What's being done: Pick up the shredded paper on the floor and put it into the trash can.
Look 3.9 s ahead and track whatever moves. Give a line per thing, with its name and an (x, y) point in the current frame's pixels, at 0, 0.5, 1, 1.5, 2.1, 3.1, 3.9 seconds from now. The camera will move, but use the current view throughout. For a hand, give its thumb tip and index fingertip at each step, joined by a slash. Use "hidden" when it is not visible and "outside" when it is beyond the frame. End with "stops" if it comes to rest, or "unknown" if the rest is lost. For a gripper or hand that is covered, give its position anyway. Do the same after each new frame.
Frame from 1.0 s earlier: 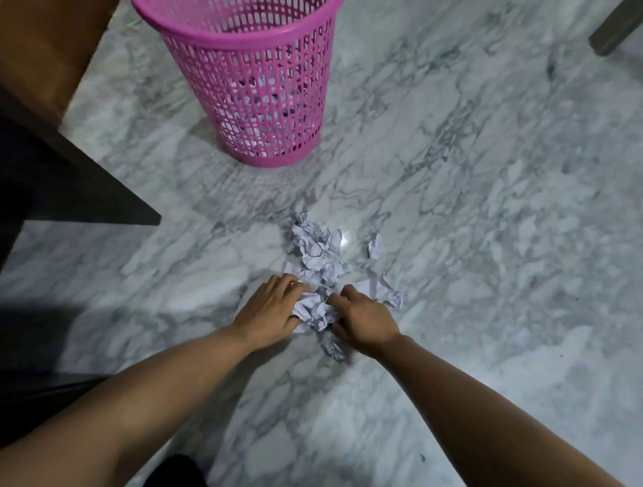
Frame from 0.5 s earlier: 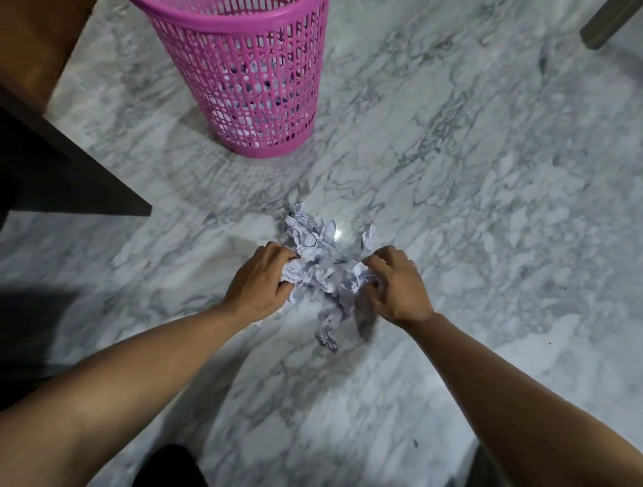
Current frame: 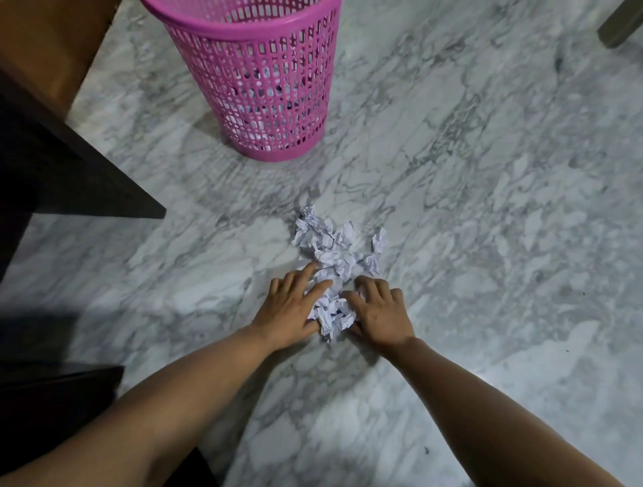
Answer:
handful of crumpled white paper: (323, 311) (310, 276) outside outside hidden hidden hidden
handful of crumpled white paper: (345, 314) (363, 264) outside hidden hidden hidden hidden
clump of crumpled paper scraps: (331, 247) (331, 247) (331, 247) (331, 247) (331, 247) (368, 215) outside
bunch of torn white paper: hidden hidden (275, 275) (275, 275) (275, 275) (308, 240) outside
left hand: (315, 325)/(327, 278) (299, 280)/(321, 255) outside outside (285, 338)/(292, 251) (306, 254)/(306, 242) outside
right hand: (346, 332)/(348, 299) (360, 269)/(360, 270) outside outside (337, 250)/(352, 208) (348, 206)/(362, 223) outside

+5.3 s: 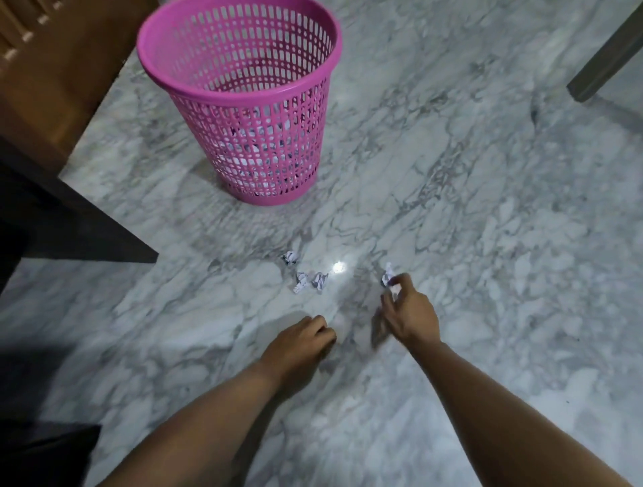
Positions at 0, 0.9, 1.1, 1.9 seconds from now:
small crumpled paper scrap: (390, 279) (317, 282) (323, 286) (329, 266)
left hand: (324, 342)/(325, 346) (292, 292)/(296, 289) (281, 278)/(288, 270) (282, 265)/(285, 265)
right hand: (386, 291)/(390, 287) (308, 285)/(316, 281) (313, 284)/(321, 285) (321, 270)/(324, 283)

